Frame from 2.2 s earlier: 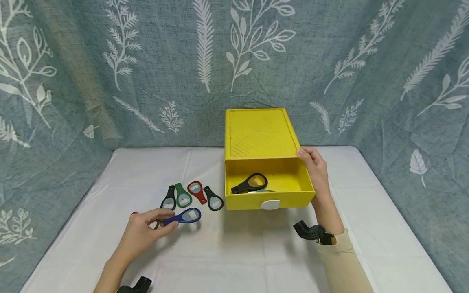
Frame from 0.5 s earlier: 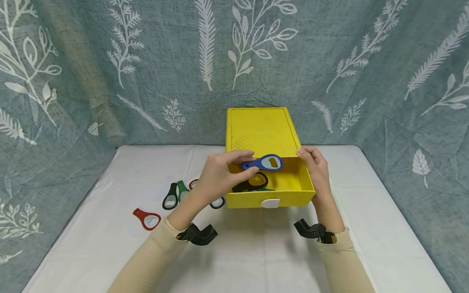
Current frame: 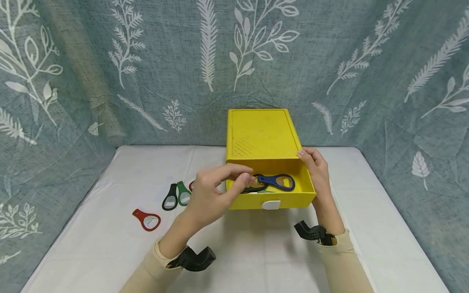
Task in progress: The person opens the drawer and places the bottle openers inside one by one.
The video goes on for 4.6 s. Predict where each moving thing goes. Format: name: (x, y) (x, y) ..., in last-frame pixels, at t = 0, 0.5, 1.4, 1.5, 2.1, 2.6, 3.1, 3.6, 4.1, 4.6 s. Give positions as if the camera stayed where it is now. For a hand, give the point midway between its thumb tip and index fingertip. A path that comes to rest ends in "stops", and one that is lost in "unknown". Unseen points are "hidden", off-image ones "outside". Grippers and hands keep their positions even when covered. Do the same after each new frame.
yellow drawer with white handle: (269, 186) (269, 186) (270, 186) (270, 185) (269, 182) (269, 180) (269, 180) (269, 179) (268, 179) (267, 176)
left hand: (242, 176) (259, 199) (263, 203) (263, 202) (261, 199) (260, 197) (260, 196) (260, 196) (259, 196) (258, 193)

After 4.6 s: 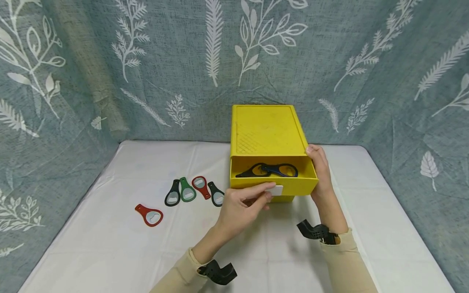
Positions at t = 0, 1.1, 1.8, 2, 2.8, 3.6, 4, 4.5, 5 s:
left hand: (263, 191) (262, 176) (262, 173) (261, 172) (258, 170) (253, 185) (255, 187) stops

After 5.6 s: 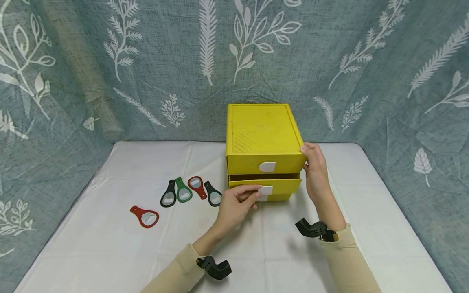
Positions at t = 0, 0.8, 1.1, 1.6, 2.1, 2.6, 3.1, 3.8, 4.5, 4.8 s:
yellow drawer with white handle: (264, 186) (264, 186) (265, 188) (267, 194) stops
left hand: (251, 190) (251, 192) (251, 196) (253, 206) (248, 215) (196, 227) (143, 213) (135, 210) stops

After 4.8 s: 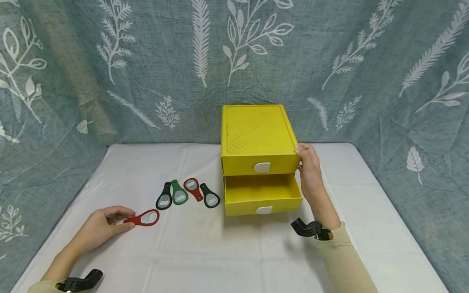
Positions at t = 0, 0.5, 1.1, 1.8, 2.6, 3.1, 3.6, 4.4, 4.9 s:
red bottle opener: (142, 219) (142, 221) (142, 219) (140, 217) (143, 220) (144, 216) (150, 206) (190, 196) (215, 192)
left hand: (130, 216) (129, 220) (129, 221) (128, 221) (129, 221) (129, 219) (135, 209) (173, 201) (197, 195)

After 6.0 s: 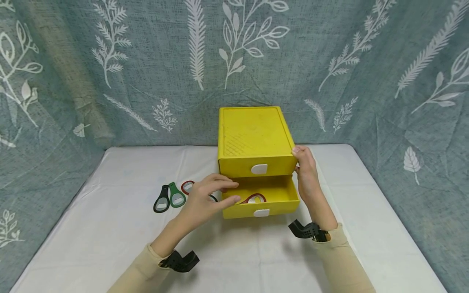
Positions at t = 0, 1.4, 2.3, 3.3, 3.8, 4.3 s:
left hand: (228, 192) (157, 199) (156, 200) (152, 200) stops

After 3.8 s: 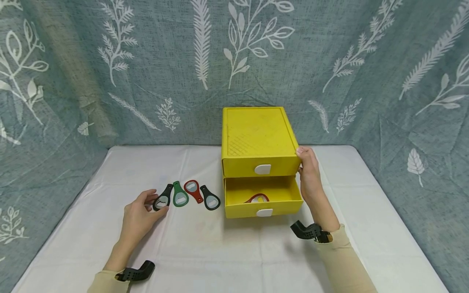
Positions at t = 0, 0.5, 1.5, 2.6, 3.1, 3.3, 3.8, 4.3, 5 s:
black bottle opener: (163, 198) (163, 197) (163, 196) (162, 190) (170, 188) (174, 187) (189, 190) (207, 188) (220, 193)
left hand: (155, 197) (154, 197) (153, 197) (152, 192) (160, 191) (163, 191) (178, 193) (194, 192) (206, 196)

